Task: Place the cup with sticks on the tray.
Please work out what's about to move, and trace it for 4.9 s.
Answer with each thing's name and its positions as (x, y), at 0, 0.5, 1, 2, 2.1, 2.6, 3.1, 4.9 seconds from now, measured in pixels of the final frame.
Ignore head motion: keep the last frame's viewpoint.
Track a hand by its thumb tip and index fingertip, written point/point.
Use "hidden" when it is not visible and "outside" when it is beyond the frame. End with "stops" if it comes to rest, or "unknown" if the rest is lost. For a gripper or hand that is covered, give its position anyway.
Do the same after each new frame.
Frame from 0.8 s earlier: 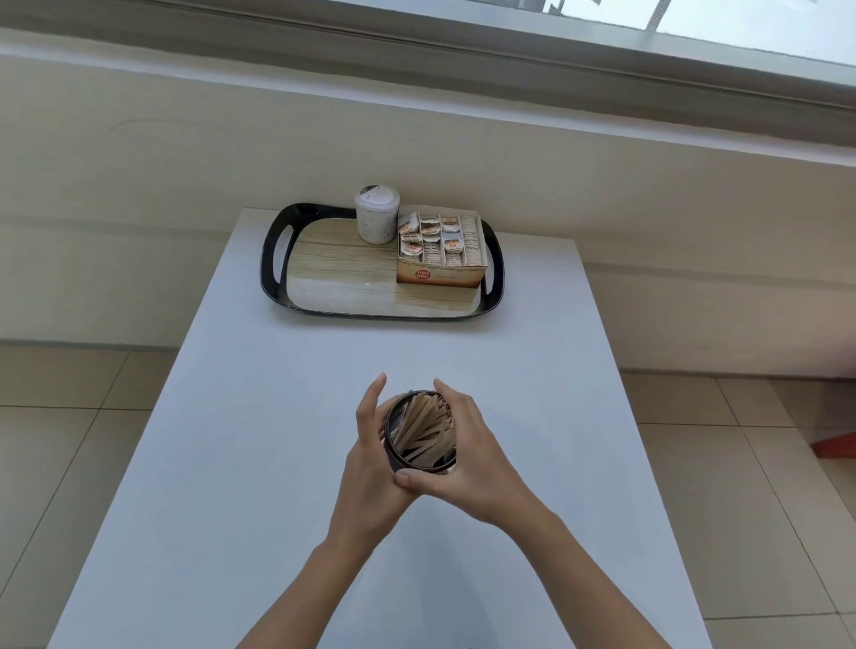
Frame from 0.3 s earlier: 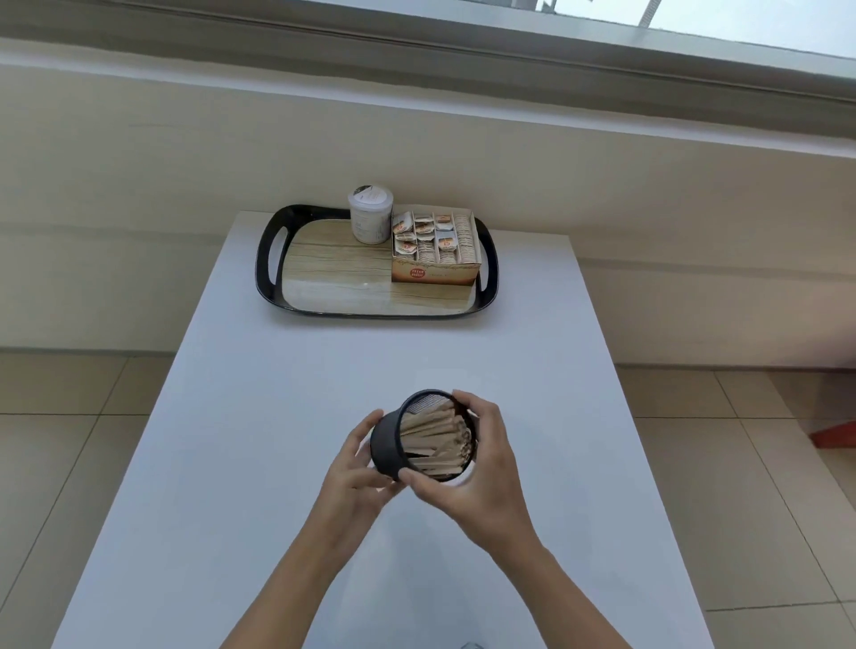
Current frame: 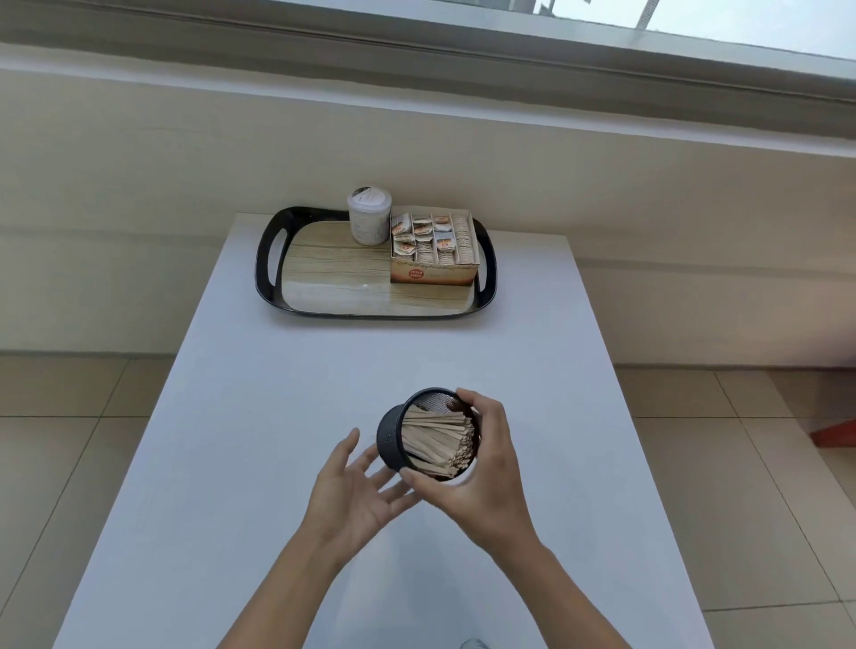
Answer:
black mesh cup: (431, 436) (403, 440) (398, 436) (415, 444) (414, 440) (423, 445) (424, 451) (418, 438)
bunch of wooden stir sticks: (437, 442) (396, 445) (388, 439) (405, 457) (404, 455) (404, 460) stops
left hand: (374, 434)/(405, 440) (382, 410)/(417, 421) (377, 409)/(412, 420) (395, 414)/(430, 426) (392, 413)/(428, 427) (401, 421)/(438, 436) (399, 426)/(435, 442) (385, 416)/(426, 424)
right hand: (402, 475)/(451, 396) (411, 439)/(404, 417) (406, 430)/(401, 438) (418, 411)/(418, 432) (421, 406)/(420, 428) (418, 450)/(415, 471) (404, 449)/(409, 466) (435, 454)/(420, 448)

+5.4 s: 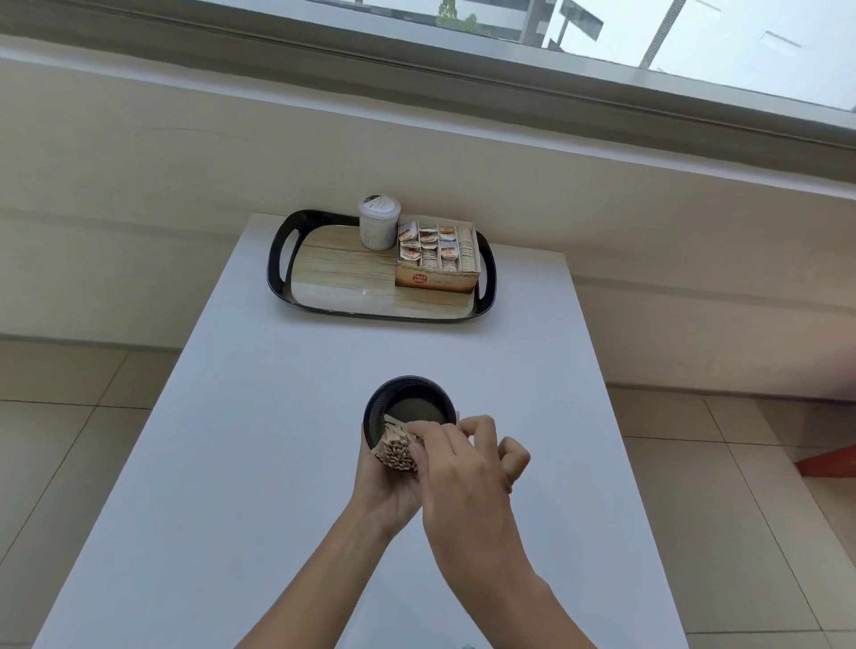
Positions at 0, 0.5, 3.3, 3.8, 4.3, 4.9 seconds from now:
black mesh cup: (416, 423) (415, 423) hidden hidden (405, 417) (404, 329)
bunch of wooden stir sticks: (406, 446) (404, 448) hidden hidden (379, 411) (391, 309)

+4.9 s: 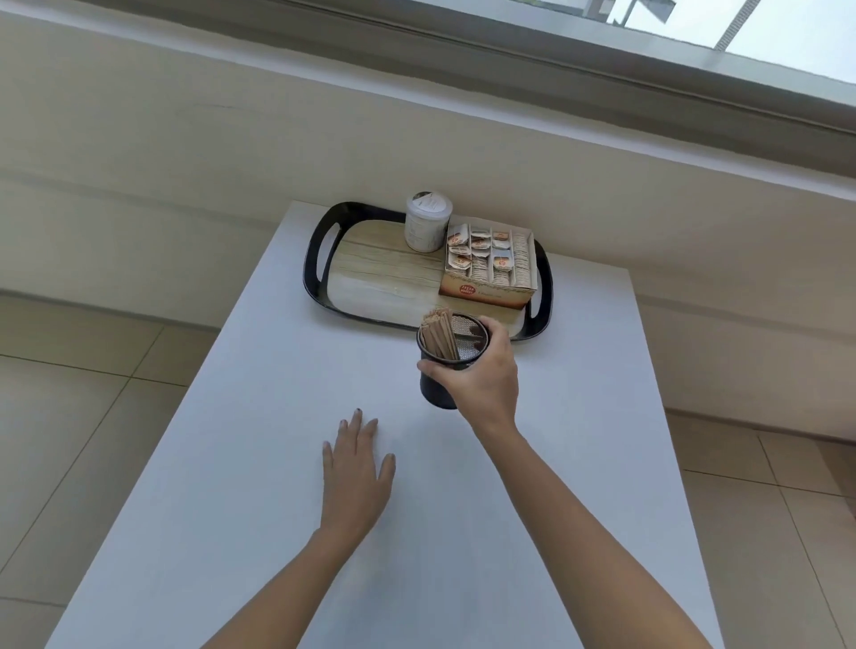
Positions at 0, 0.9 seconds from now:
black mesh cup: (451, 359) (416, 271)
bunch of wooden stir sticks: (439, 335) (408, 253)
right hand: (417, 363)/(476, 317) (386, 261)/(445, 252)

